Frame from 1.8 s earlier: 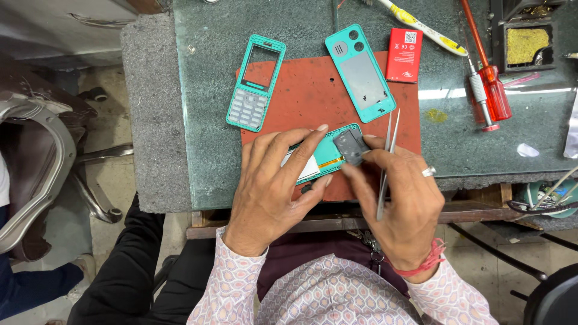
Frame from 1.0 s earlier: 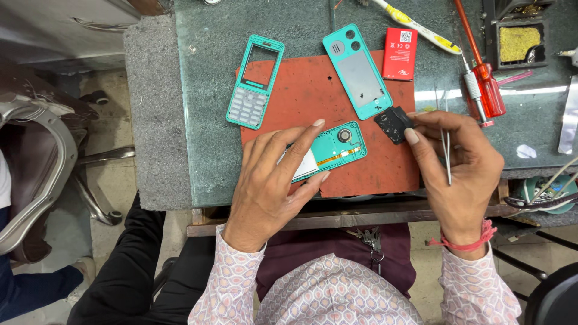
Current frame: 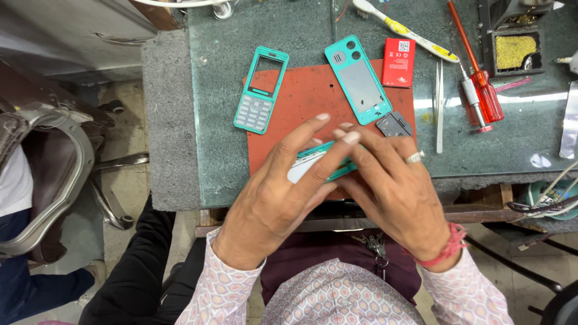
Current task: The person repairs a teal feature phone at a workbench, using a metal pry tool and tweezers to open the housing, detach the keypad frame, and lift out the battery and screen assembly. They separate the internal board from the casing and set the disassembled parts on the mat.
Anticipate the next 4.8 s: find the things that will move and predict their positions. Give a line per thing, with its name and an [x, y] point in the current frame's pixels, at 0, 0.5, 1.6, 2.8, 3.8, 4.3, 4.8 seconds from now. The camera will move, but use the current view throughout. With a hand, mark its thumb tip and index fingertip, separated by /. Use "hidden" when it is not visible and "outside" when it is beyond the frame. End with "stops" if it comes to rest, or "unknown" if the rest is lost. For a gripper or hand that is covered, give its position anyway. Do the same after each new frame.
teal inner phone frame: [325, 162] [334, 163] [338, 161] [335, 184] [331, 187] [329, 184] [317, 181]
circuit board with attached screen: [307, 166] [368, 165] [368, 166] [367, 178] [368, 179] [374, 177] [394, 168]
left hand: [331, 190]/[348, 138] [343, 182]/[337, 132] [342, 181]/[337, 141] [348, 207]/[340, 151] [341, 211]/[335, 159] [336, 209]/[329, 158] [331, 208]/[311, 159]
right hand: [345, 178]/[343, 132] [339, 181]/[348, 132] [369, 188]/[368, 155] [354, 184]/[352, 176] [356, 184]/[353, 182] [363, 183]/[359, 174] [385, 173]/[381, 164]

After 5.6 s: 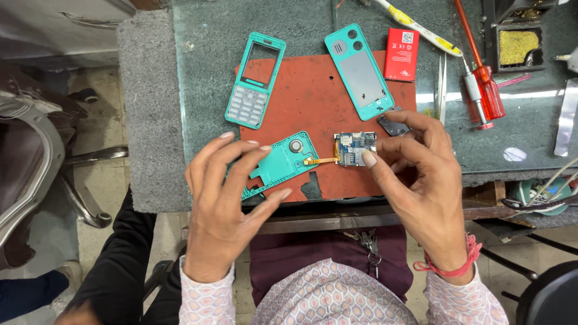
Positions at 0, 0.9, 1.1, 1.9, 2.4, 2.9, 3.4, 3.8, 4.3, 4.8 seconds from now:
teal inner phone frame: [274, 166] [294, 174] stops
circuit board with attached screen: [356, 149] [359, 153] [356, 153] [346, 168] [350, 156] [337, 149] stops
left hand: [284, 195]/[264, 151] [357, 173]/[349, 125] [343, 183]/[328, 126] [310, 185]/[303, 146] [301, 163]/[303, 143] [289, 156]/[292, 138] [337, 227]/[330, 215] [354, 239]/[346, 230] [300, 217]/[295, 205] [244, 119]/[203, 73]
right hand: [368, 158]/[375, 145] [375, 164]/[380, 154] [377, 164]/[379, 153] [375, 174]/[376, 165] [377, 168]/[382, 146] [373, 155]/[378, 124] outside/[551, 317] [514, 54]/[510, 43] unknown

